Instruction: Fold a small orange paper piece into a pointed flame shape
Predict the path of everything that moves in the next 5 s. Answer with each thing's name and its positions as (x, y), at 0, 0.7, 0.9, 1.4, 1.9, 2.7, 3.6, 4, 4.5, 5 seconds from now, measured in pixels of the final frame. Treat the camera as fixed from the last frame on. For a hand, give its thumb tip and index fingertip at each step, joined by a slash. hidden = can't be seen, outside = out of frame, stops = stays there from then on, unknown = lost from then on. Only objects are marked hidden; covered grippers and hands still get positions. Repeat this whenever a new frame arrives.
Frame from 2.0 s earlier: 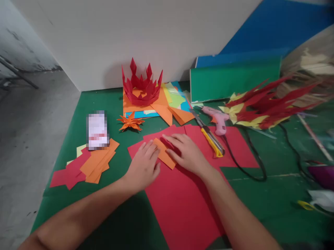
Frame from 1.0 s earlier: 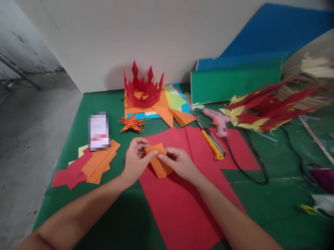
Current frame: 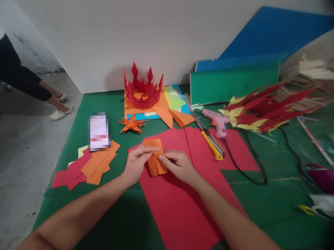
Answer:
small orange folded paper: (155, 157) (147, 151) (155, 155) (159, 163) (158, 164) (159, 158) (159, 156) stops
left hand: (153, 151)/(157, 149) (148, 142)/(152, 135) (151, 144)/(162, 141) (155, 148)/(162, 141) (149, 142)/(163, 142) (162, 155)/(165, 152) (158, 152)/(157, 151) (156, 152)/(148, 147) stops
right hand: (159, 156)/(172, 165) (171, 151)/(165, 154) (163, 161)/(150, 157) (159, 168)/(148, 170) (158, 167)/(150, 161) (158, 157)/(164, 166) (163, 151)/(165, 153) (163, 151)/(166, 153) stops

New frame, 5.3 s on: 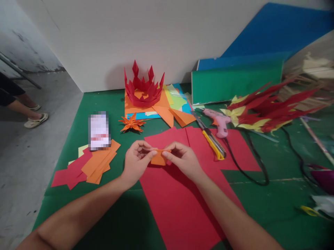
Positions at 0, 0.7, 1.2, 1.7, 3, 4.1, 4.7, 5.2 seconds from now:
small orange folded paper: (158, 157) (158, 158) (156, 157) (154, 156) (154, 149) (154, 156) (160, 146) (161, 144)
left hand: (158, 151)/(149, 148) (159, 151)/(158, 151) (156, 149)/(153, 153) (153, 147)/(149, 151) (148, 143)/(143, 148) (147, 147)/(146, 149) (160, 155)/(147, 144) (156, 149)/(152, 149)
right hand: (162, 152)/(166, 155) (162, 153)/(167, 156) (161, 152)/(164, 157) (160, 152)/(162, 157) (161, 154)/(158, 157) (155, 163)/(160, 172) (167, 148)/(170, 140) (169, 147)/(170, 141)

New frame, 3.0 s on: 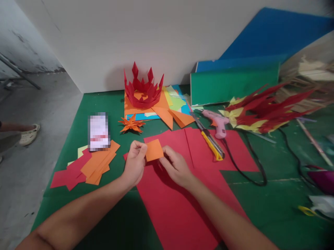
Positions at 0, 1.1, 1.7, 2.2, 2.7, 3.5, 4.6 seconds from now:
small orange folded paper: (154, 150) (153, 157) (159, 147) (161, 144) (160, 144) (160, 149) (162, 148)
left hand: (147, 143)/(143, 148) (147, 147)/(145, 149) (160, 156)/(147, 145) (155, 150)/(151, 150) (157, 151)/(151, 150) (154, 152)/(155, 149) (156, 151)/(150, 154)
right hand: (160, 155)/(158, 157) (154, 164)/(160, 172) (166, 149)/(169, 141) (168, 148)/(170, 142) (168, 148)/(166, 142) (165, 152)/(165, 149) (164, 149)/(168, 153)

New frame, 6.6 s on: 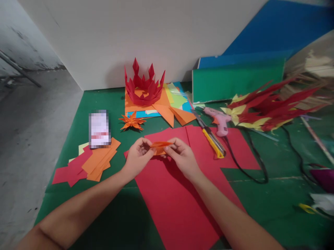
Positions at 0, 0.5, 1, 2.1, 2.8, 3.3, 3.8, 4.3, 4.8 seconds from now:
small orange folded paper: (161, 148) (152, 145) (151, 147) (151, 147) (151, 148) (157, 158) (157, 156) (159, 158) (161, 158)
left hand: (157, 148)/(151, 146) (157, 146)/(154, 145) (158, 146)/(154, 146) (156, 147)/(146, 143) (157, 149)/(146, 140) (162, 152)/(157, 150) (155, 146)/(148, 149) (156, 148)/(152, 152) (159, 150)/(153, 153)
right hand: (164, 146)/(167, 148) (161, 150)/(161, 152) (160, 151)/(163, 158) (153, 157)/(156, 165) (164, 151)/(169, 159) (170, 154)/(172, 162) (179, 142)/(180, 147) (167, 155)/(162, 146) (171, 149)/(167, 146)

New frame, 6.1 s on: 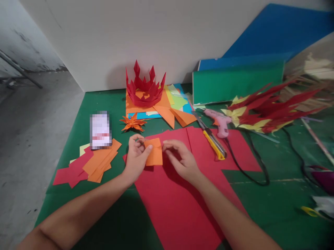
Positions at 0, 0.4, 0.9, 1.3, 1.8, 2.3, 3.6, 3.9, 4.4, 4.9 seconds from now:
small orange folded paper: (153, 152) (156, 150) (157, 149) (159, 147) (160, 147) (160, 149) (161, 150) (160, 149) (158, 147) (158, 147)
left hand: (153, 144)/(144, 140) (154, 146)/(157, 143) (158, 149)/(159, 142) (156, 150)/(161, 145) (160, 153)/(162, 146) (158, 152)/(162, 148) (159, 153)/(164, 152) (160, 153)/(163, 150) (158, 151)/(160, 147) (157, 151)/(159, 147)
right hand: (168, 151)/(163, 143) (162, 156)/(158, 156) (162, 154)/(162, 155) (162, 152)/(163, 154) (162, 152)/(165, 154) (163, 149)/(167, 146) (164, 148)/(170, 155) (165, 147)/(169, 154) (164, 150)/(169, 158) (164, 149)/(170, 158)

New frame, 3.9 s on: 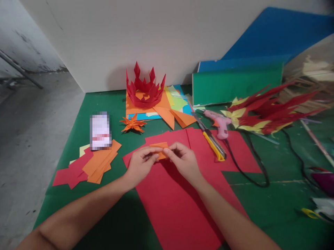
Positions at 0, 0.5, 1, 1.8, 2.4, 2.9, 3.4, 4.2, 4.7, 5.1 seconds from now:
left hand: (160, 154)/(163, 151) (158, 152)/(160, 148) (157, 152)/(159, 148) (159, 154)/(160, 145) (157, 154)/(159, 143) (160, 156)/(166, 145) (155, 157)/(157, 138) (156, 152)/(157, 150) (155, 149)/(151, 141) (156, 150)/(153, 144)
right hand: (165, 148)/(169, 155) (163, 151)/(169, 159) (164, 150)/(169, 159) (163, 152)/(165, 159) (165, 147)/(165, 156) (166, 147)/(165, 145) (167, 148)/(169, 140) (166, 150)/(161, 149) (167, 153)/(162, 146) (168, 152)/(163, 150)

